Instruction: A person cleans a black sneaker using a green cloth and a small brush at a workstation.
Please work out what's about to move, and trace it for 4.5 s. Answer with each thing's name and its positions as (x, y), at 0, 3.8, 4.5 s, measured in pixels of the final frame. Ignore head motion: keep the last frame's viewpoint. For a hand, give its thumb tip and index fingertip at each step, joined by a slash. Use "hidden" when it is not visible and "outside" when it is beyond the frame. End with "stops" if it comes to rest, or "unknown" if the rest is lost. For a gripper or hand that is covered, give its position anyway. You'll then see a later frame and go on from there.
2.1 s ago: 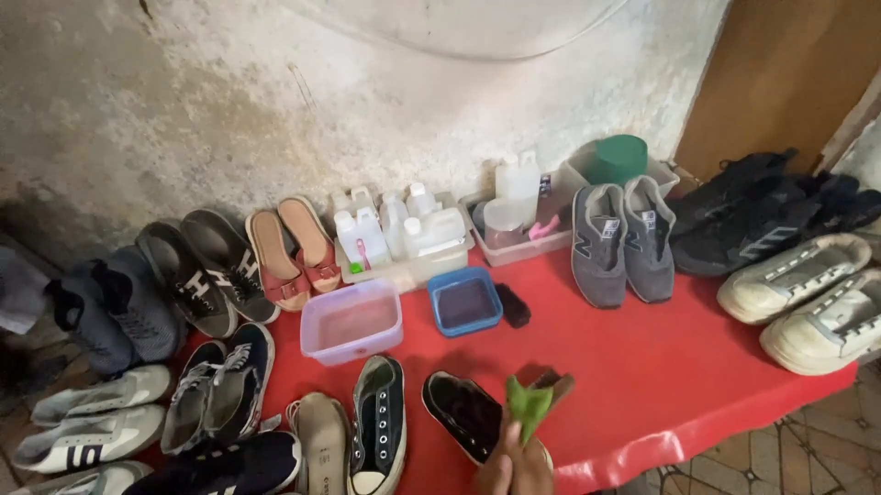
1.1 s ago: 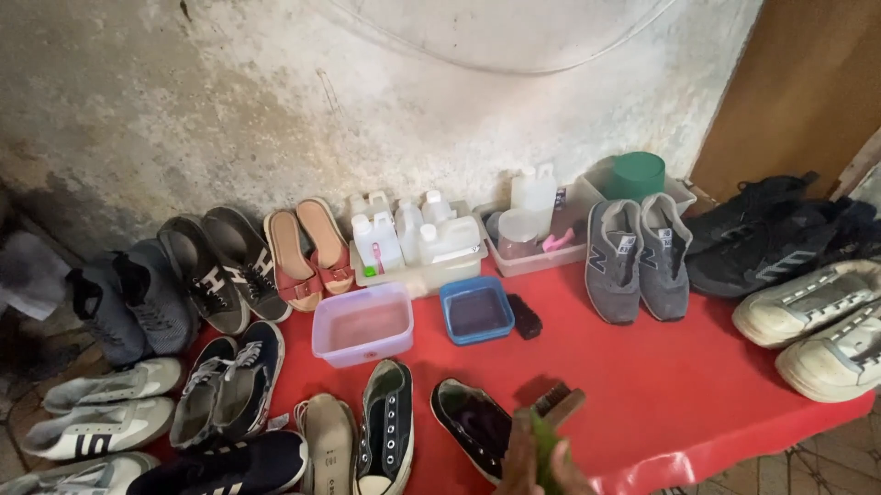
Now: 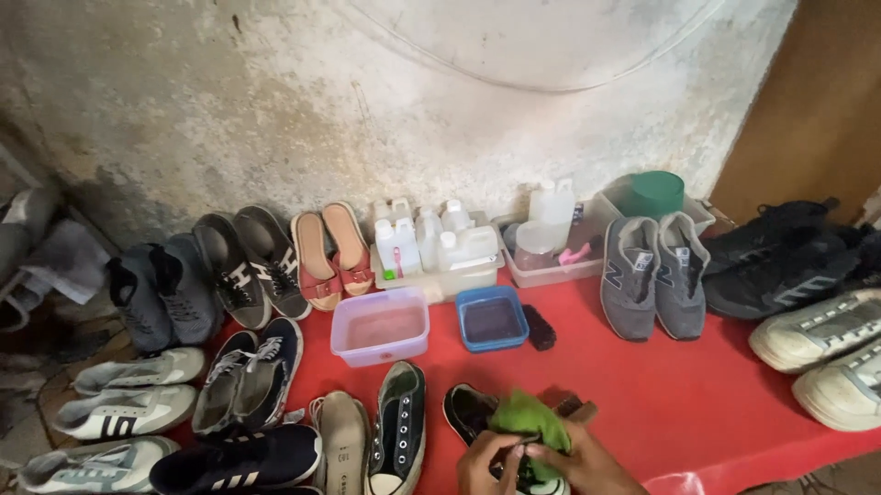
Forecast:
green cloth: (533, 426) hidden (557, 456)
left hand: (520, 443)/(524, 444) (481, 429)/(481, 422) (488, 431)/(487, 425)

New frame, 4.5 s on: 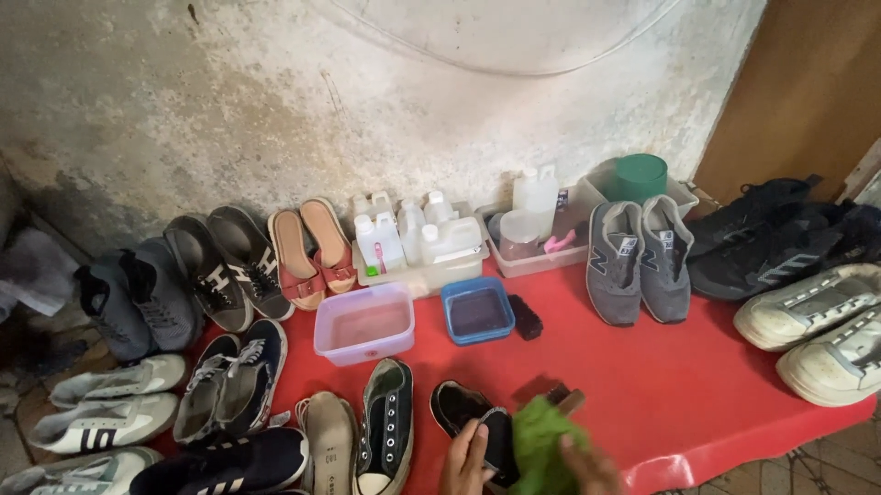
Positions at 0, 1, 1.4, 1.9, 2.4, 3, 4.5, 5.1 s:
green cloth: (548, 444) (636, 396) stops
wooden shoe brush: (564, 399) (564, 399) (555, 387) (561, 388) (512, 430) (502, 440) (509, 443) (526, 432)
left hand: (476, 425)/(475, 418) (491, 423)/(486, 419) (485, 433)/(479, 426) (485, 438)/(482, 427) (471, 448)/(473, 443) (461, 446)/(461, 436) (458, 460)/(453, 464) (474, 466)/(467, 472)
right hand: (553, 461)/(551, 433) (533, 483)/(545, 434) (550, 414)/(551, 381) (569, 396)/(567, 376) (521, 431)/(504, 418) (490, 449)/(495, 408) (502, 451)/(504, 409) (503, 458)/(500, 406)

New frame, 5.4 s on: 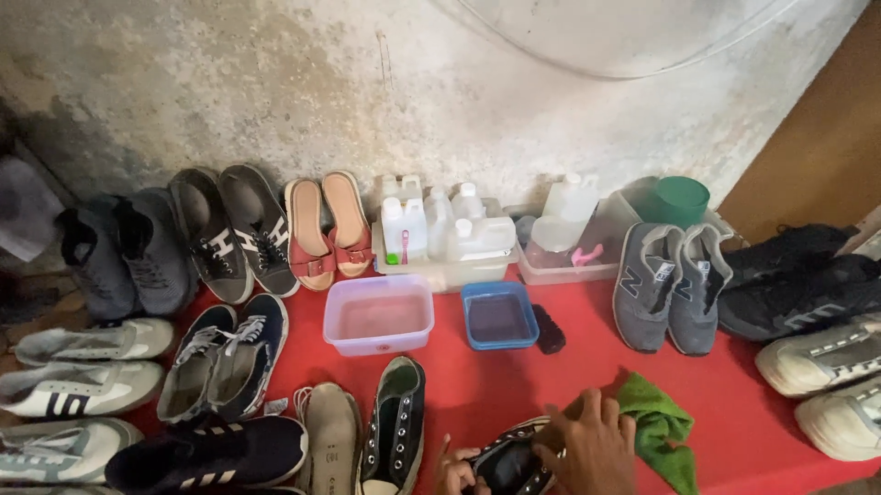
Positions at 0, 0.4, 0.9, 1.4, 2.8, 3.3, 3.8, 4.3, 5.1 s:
green cloth: (658, 425) (658, 425) (658, 425) (658, 425) (658, 425) (658, 425) (658, 425) (657, 427) (544, 434)
wooden shoe brush: (564, 425) (538, 459) (534, 457) (534, 466) (569, 435) (571, 438) (618, 437) stops
left hand: (483, 480)/(471, 484) (480, 475)/(472, 485) (478, 479)/(470, 484) (482, 486)/(476, 493) (485, 486)/(484, 488) (489, 483)/(487, 484) (489, 479)/(486, 466) (495, 457)/(484, 445) (484, 458)/(486, 450)
right hand: (527, 472)/(533, 423) (526, 473)/(546, 428) (529, 455)/(550, 431) (518, 473)/(531, 442) (553, 473)/(564, 411) (545, 466)/(567, 413) (590, 443)/(632, 402) (656, 456)/(672, 416) (551, 453)/(543, 433)

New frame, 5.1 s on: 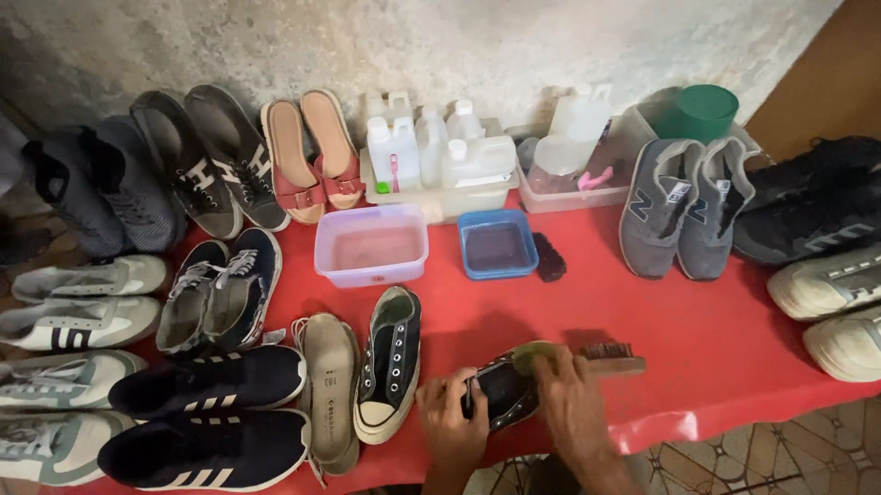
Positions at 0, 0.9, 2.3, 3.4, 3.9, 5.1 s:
green cloth: (535, 359) (517, 365) (563, 349) (662, 336) (685, 353) (685, 353)
left hand: (472, 382)/(474, 375) (471, 387)/(470, 399) (472, 386)/(469, 401) (477, 388)/(472, 386) (479, 388)/(469, 380) (466, 398)/(487, 388)
right hand: (542, 376)/(535, 358) (524, 401)/(499, 381) (577, 354)/(559, 340) (675, 326)/(669, 313) (641, 361)/(634, 326) (525, 392)/(527, 377)

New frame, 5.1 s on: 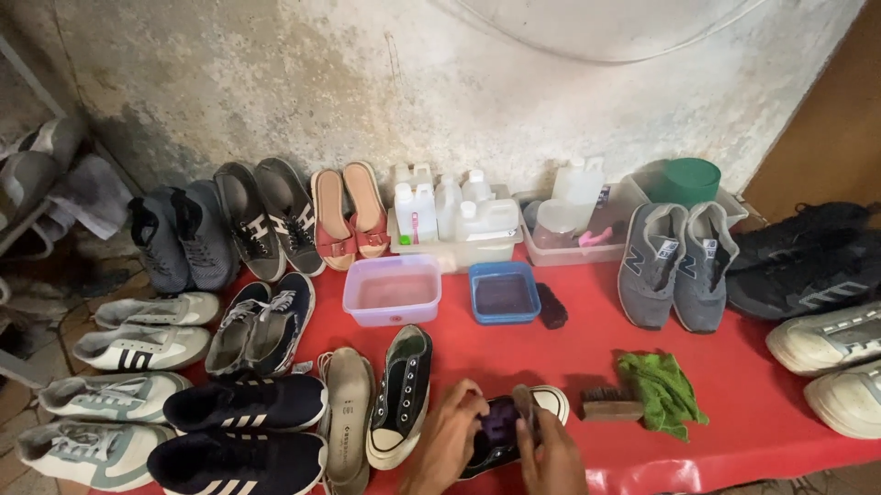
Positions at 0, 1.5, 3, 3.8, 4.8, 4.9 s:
black canvas sneaker with white toe cap: (504, 433) (503, 425) (495, 427) (498, 423) (524, 423) (516, 432)
purple cloth: (498, 418) (588, 292) stops
left hand: (465, 424)/(484, 416) (475, 437)/(456, 425) (465, 428)/(452, 438) (491, 407)/(492, 398) (473, 470)/(455, 412) (485, 487)/(479, 430)
right hand: (521, 424)/(524, 412) (541, 382)/(534, 364) (543, 389)/(530, 402) (493, 438)/(504, 427) (541, 455)/(550, 413) (530, 463)/(540, 423)

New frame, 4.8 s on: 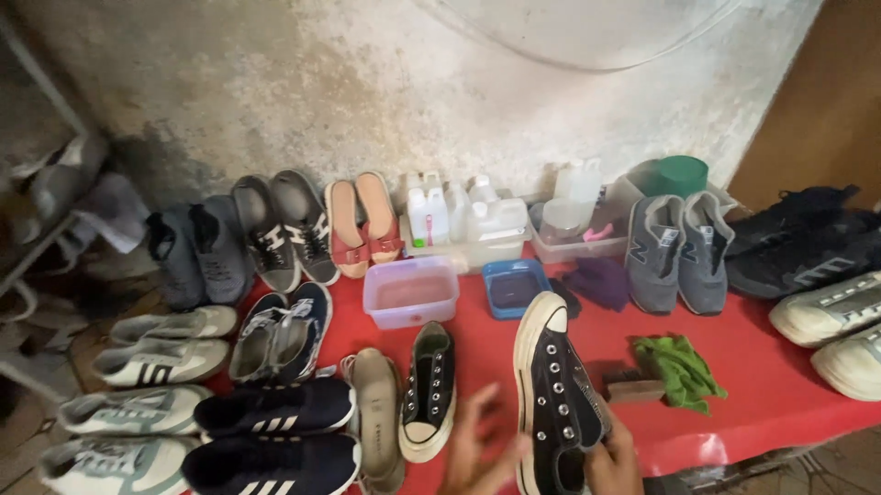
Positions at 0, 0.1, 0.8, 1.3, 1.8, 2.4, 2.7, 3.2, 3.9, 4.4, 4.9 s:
black canvas sneaker with white toe cap: (557, 399) (554, 404) (574, 406) (554, 400) (541, 397) (539, 406) (536, 409) (536, 406) (538, 395) (529, 388) (528, 383)
green cloth: (679, 370) (679, 370) (679, 370) (679, 370) (679, 370) (679, 370) (679, 370) (679, 370) (679, 370) (657, 346) (674, 358)
wooden shoe brush: (635, 386) (635, 386) (635, 386) (635, 386) (635, 386) (635, 386) (635, 386) (635, 386) (635, 386) (635, 386) (616, 382)
left hand: (521, 436)/(494, 388) (533, 453)/(518, 405) (599, 482)/(537, 402) unknown
right hand: (578, 425)/(580, 389) (569, 434)/(572, 397) (608, 430)/(617, 373) (620, 417)/(599, 379) (555, 370)/(553, 377) (547, 401)/(537, 377) (552, 391)/(540, 391) (539, 375)/(543, 381) (537, 360)/(561, 373) (647, 351)/(644, 349) (599, 392)/(631, 366)

